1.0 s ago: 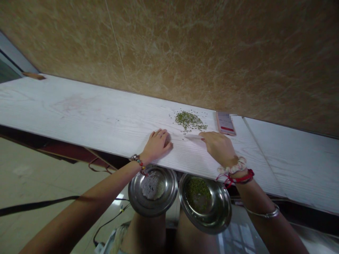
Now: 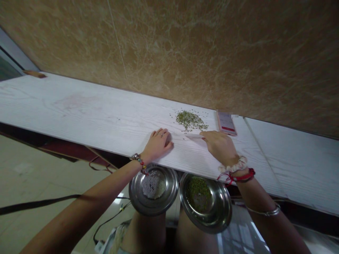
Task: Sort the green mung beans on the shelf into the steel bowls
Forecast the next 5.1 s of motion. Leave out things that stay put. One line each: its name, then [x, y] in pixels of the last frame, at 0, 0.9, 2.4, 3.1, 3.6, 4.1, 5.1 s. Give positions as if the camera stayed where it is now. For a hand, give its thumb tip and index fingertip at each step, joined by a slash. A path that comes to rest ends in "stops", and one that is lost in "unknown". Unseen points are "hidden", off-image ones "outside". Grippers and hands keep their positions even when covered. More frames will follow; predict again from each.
translucent plastic scraper: [197, 138] [195, 136] [201, 141] [200, 145] [206, 148] [210, 146] [187, 146]
left hand: [171, 143]/[170, 135] [170, 143]/[169, 135] [170, 143]/[170, 135] [170, 143]/[169, 135] [171, 149]/[169, 136] [160, 141]/[162, 132] [152, 136]/[155, 131]
right hand: [204, 137]/[198, 136] [204, 136]/[198, 135] [210, 139]/[203, 139] [212, 146]/[204, 145] [219, 149]/[211, 149] [217, 149]/[213, 147] [194, 150]/[190, 151]

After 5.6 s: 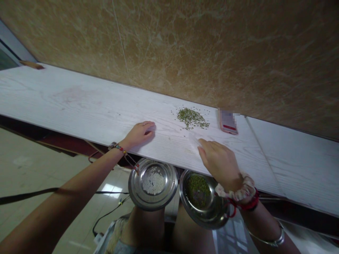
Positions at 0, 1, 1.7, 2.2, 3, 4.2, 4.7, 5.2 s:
translucent plastic scraper: [194, 141] [183, 143] [169, 148] [213, 133] [202, 125] [201, 132] [205, 137] [205, 137]
right hand: [202, 145]/[198, 145] [190, 148]/[186, 150] [175, 152]/[170, 152] [219, 134]/[215, 130] [208, 128]/[205, 125] [210, 132]/[205, 129] [213, 138]/[208, 135] [214, 134]/[208, 133]

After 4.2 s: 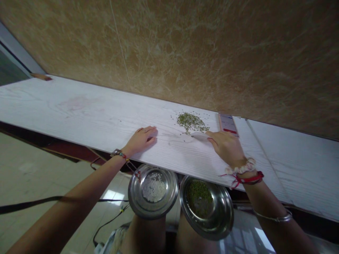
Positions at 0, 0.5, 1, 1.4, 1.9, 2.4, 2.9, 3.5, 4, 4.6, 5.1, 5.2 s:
translucent plastic scraper: [200, 137] [204, 142] [204, 142] [205, 142] [206, 147] [203, 139] [200, 134] [197, 135] [194, 133] [190, 135] stops
right hand: [208, 137]/[204, 134] [212, 143]/[207, 140] [212, 140]/[207, 138] [212, 139]/[207, 139] [214, 144]/[208, 143] [211, 138]/[206, 136] [208, 136]/[203, 134] [204, 135]/[200, 133] [200, 133]/[196, 131] [196, 134]/[190, 133] stops

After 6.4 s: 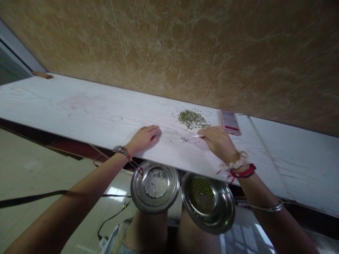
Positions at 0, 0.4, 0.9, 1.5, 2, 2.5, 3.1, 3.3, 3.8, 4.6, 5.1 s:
translucent plastic scraper: [192, 139] [193, 144] [194, 145] [189, 147] [205, 152] [189, 152] [210, 149] [210, 147] [204, 160] [205, 169] [206, 161]
left hand: [157, 136]/[161, 132] [160, 139]/[165, 135] [173, 145]/[176, 138] [169, 139]/[177, 134] [172, 143]/[177, 138] [168, 139]/[173, 133] [169, 139]/[173, 134] [171, 142]/[175, 136] [172, 142]/[175, 138] [174, 145]/[178, 139] [174, 145]/[179, 140]
right hand: [201, 135]/[195, 136] [204, 140]/[196, 142] [205, 141]/[198, 143] [201, 145]/[192, 148] [217, 147]/[207, 150] [200, 146]/[189, 150] [224, 144]/[214, 145] [221, 143]/[213, 143] [216, 161]/[205, 158] [224, 173]/[212, 169] [221, 162]/[208, 158]

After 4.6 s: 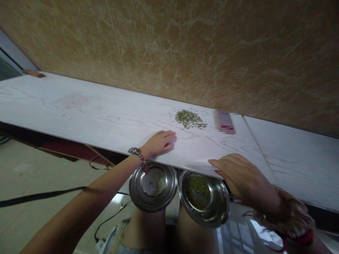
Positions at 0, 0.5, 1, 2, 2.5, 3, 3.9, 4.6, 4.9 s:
translucent plastic scraper: [201, 167] [202, 159] [200, 154] [192, 153] [195, 155] stops
left hand: [171, 144]/[175, 138] [171, 144]/[176, 139] [171, 144]/[176, 139] [172, 156]/[175, 155] [172, 166]/[173, 165] [172, 172]/[175, 173] [172, 174]/[177, 176] [175, 181]/[179, 182] [177, 181]/[179, 181]
right hand: [219, 169]/[207, 165] [216, 159]/[204, 156] [210, 154]/[201, 151] [195, 176]/[187, 172] [189, 176]/[181, 173] [187, 179]/[181, 178] [184, 205]/[187, 203] [191, 230]/[196, 225] [187, 218]/[195, 216]

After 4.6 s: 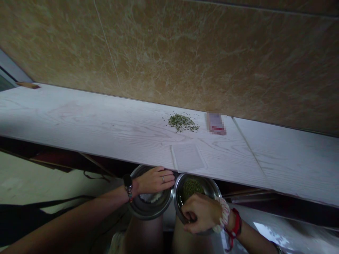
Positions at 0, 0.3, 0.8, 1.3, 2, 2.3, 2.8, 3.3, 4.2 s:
left hand: [169, 183]/[172, 184] [169, 183]/[172, 183] [171, 174]/[171, 174] [163, 161]/[167, 158] [155, 174]/[164, 155] [153, 170]/[164, 155] [153, 166]/[165, 155] [151, 163]/[164, 157] [162, 157]/[166, 147]
right hand: [185, 232]/[189, 226] [180, 219]/[188, 217] [185, 183]/[186, 185] [185, 175]/[180, 166] [162, 213]/[167, 211] [157, 208]/[163, 211] [156, 210]/[161, 216] unknown

